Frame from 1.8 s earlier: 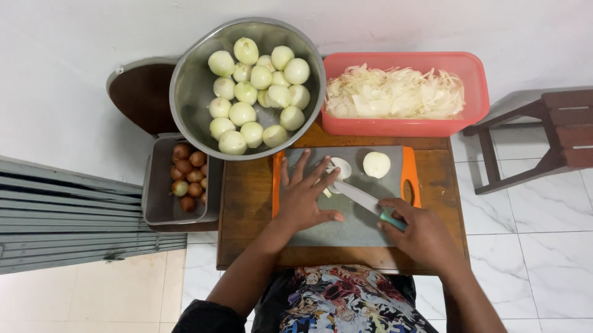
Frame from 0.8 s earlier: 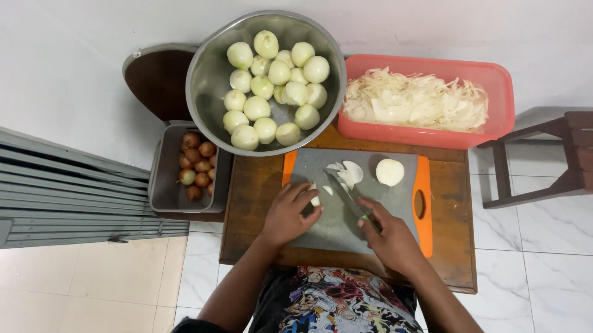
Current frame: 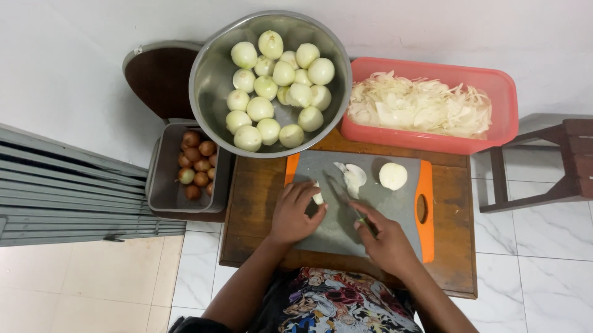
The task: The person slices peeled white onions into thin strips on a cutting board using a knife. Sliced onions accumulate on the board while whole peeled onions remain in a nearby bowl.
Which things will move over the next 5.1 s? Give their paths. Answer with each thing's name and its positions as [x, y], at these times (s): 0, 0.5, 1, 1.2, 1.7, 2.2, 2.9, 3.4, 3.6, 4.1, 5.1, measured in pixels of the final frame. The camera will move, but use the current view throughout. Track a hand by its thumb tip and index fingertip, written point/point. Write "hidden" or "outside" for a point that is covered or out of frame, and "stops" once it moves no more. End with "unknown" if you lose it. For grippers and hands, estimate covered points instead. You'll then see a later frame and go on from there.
green-handled knife: [351, 205] [378, 209] [373, 212] [387, 206] [382, 205] [389, 220] [381, 211] [367, 211] [366, 210] [375, 212] [365, 207]
small onion wedge: [318, 194] hidden hidden hidden hidden hidden hidden [320, 180] stops
thin onion piece: hidden hidden hidden hidden hidden hidden [357, 189] [342, 193] stops
left hand: [324, 203]/[320, 191] [334, 196]/[345, 176] [340, 198]/[344, 169] [338, 198]/[341, 175] [342, 186]/[350, 176] [356, 179]/[350, 180] [351, 184]/[345, 186] [335, 209]/[343, 194] stops
right hand: [356, 225]/[348, 203] [390, 232]/[382, 207] [384, 233]/[377, 212] [395, 229]/[387, 207] [394, 224]/[383, 204] [408, 242]/[395, 221] [390, 223]/[384, 208] [372, 227]/[367, 206] [374, 226]/[366, 204] [380, 225]/[372, 203] [375, 225]/[365, 204]

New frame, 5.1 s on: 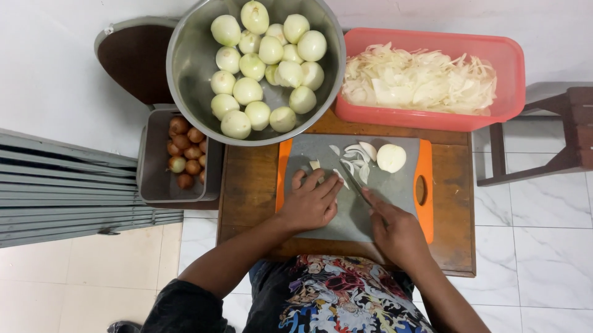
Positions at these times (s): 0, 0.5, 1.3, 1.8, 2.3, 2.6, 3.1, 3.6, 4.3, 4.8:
green-handled knife: [362, 192] [351, 185] [354, 191] [366, 192] [357, 194] [350, 187] [358, 193] [350, 184] [362, 187] [376, 198]
left hand: [334, 197]/[342, 182] [333, 197]/[342, 180] [335, 198]/[341, 183] [335, 198]/[342, 183] [335, 198]/[341, 182] [335, 198]/[341, 183] [335, 198]/[341, 183] [335, 197]/[341, 183] [338, 198]/[343, 186] [325, 177]/[328, 158]
right hand: [373, 210]/[363, 189] [359, 205]/[350, 187] [367, 214]/[357, 195] [378, 212]/[367, 191] [371, 213]/[361, 195] [362, 207]/[353, 189] [368, 213]/[358, 191] [359, 203]/[350, 184] [371, 201]/[359, 179] [391, 218]/[389, 201]

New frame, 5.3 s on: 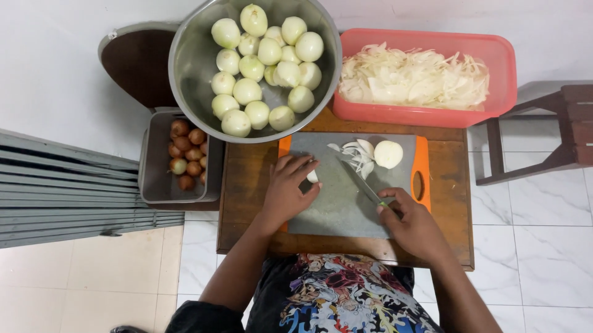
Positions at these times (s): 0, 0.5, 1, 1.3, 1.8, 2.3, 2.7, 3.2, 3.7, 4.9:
green-handled knife: [371, 193] [354, 191] [344, 192] [358, 207] [360, 194] [356, 190] [348, 181] stops
small onion wedge: [312, 175] [313, 170] [326, 172] [331, 183] [338, 176] stops
left hand: [316, 183]/[318, 162] [315, 182]/[308, 165] [326, 182]/[321, 167] [332, 190]/[333, 174] [344, 187]/[340, 169] stops
right hand: [384, 211]/[380, 197] [363, 208]/[357, 192] [348, 206]/[345, 190] [362, 211]/[354, 199] [370, 213]/[364, 194] [363, 209]/[357, 181] [359, 205]/[353, 181] [357, 201]/[350, 177] [358, 207]/[350, 183] [358, 198]/[347, 177]

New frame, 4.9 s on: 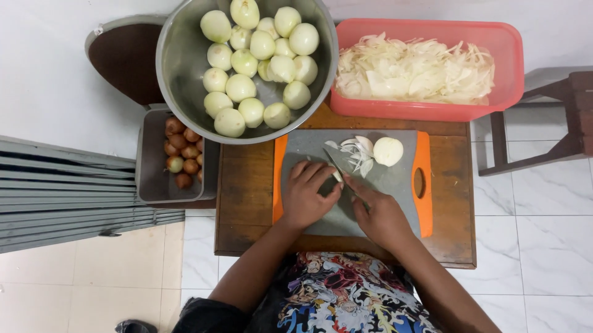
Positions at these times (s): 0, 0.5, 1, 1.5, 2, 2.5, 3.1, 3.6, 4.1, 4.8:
green-handled knife: [346, 179] [354, 183] [349, 182] [344, 176] [340, 174] [343, 176] [370, 176] [352, 180] [347, 179] [346, 179]
right hand: [356, 199]/[345, 177] [363, 202]/[354, 178] [357, 202]/[349, 180] [353, 198]/[344, 174] [350, 193]/[340, 170] [353, 194]/[343, 172] [374, 196]/[371, 171] [359, 200]/[353, 177] [354, 197]/[348, 176] [356, 201]/[346, 178]

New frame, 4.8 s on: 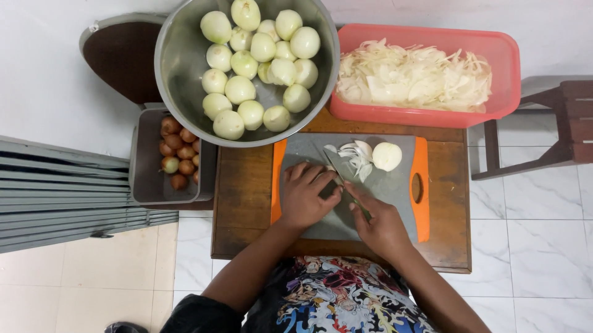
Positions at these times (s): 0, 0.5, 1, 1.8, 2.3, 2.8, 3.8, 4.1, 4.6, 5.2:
green-handled knife: [346, 184] [347, 188] [349, 185] [344, 183] [347, 185] [341, 177] [338, 173] [353, 192] [364, 190] [370, 197]
left hand: [338, 185]/[335, 176] [338, 185]/[336, 174] [339, 184]/[337, 175] [338, 185]/[336, 175] [339, 185]/[335, 175] [339, 184]/[334, 175] [339, 185]/[334, 173] [338, 184]/[335, 174] [350, 197]/[342, 172] [371, 224]/[368, 171]
right hand: [355, 206]/[346, 183] [357, 208]/[347, 186] [358, 204]/[350, 181] [354, 204]/[345, 184] [356, 206]/[350, 185] [351, 199]/[344, 177] [345, 194]/[339, 173] [363, 215]/[353, 194] [375, 212]/[370, 189] [377, 223]/[382, 203]

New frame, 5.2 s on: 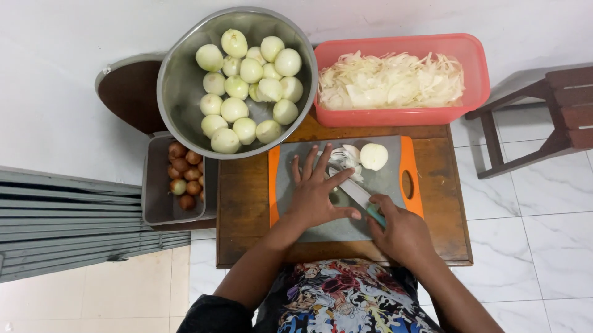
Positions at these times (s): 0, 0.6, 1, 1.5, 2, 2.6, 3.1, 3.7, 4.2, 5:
green-handled knife: [361, 196] [360, 188] [343, 189] [337, 183] [336, 184] [333, 183] [334, 184] [340, 181] [337, 183] [333, 180]
left hand: [362, 220]/[354, 170] [333, 193]/[323, 175] [334, 188]/[327, 177] stops
right hand: [370, 220]/[373, 201] [371, 207]/[369, 198] [354, 202]/[349, 188] [346, 199]/[340, 183] [346, 201]/[339, 184] [343, 197]/[333, 182] [344, 198]/[335, 183] [348, 196]/[342, 179] [347, 199]/[339, 184] [341, 194]/[333, 179]

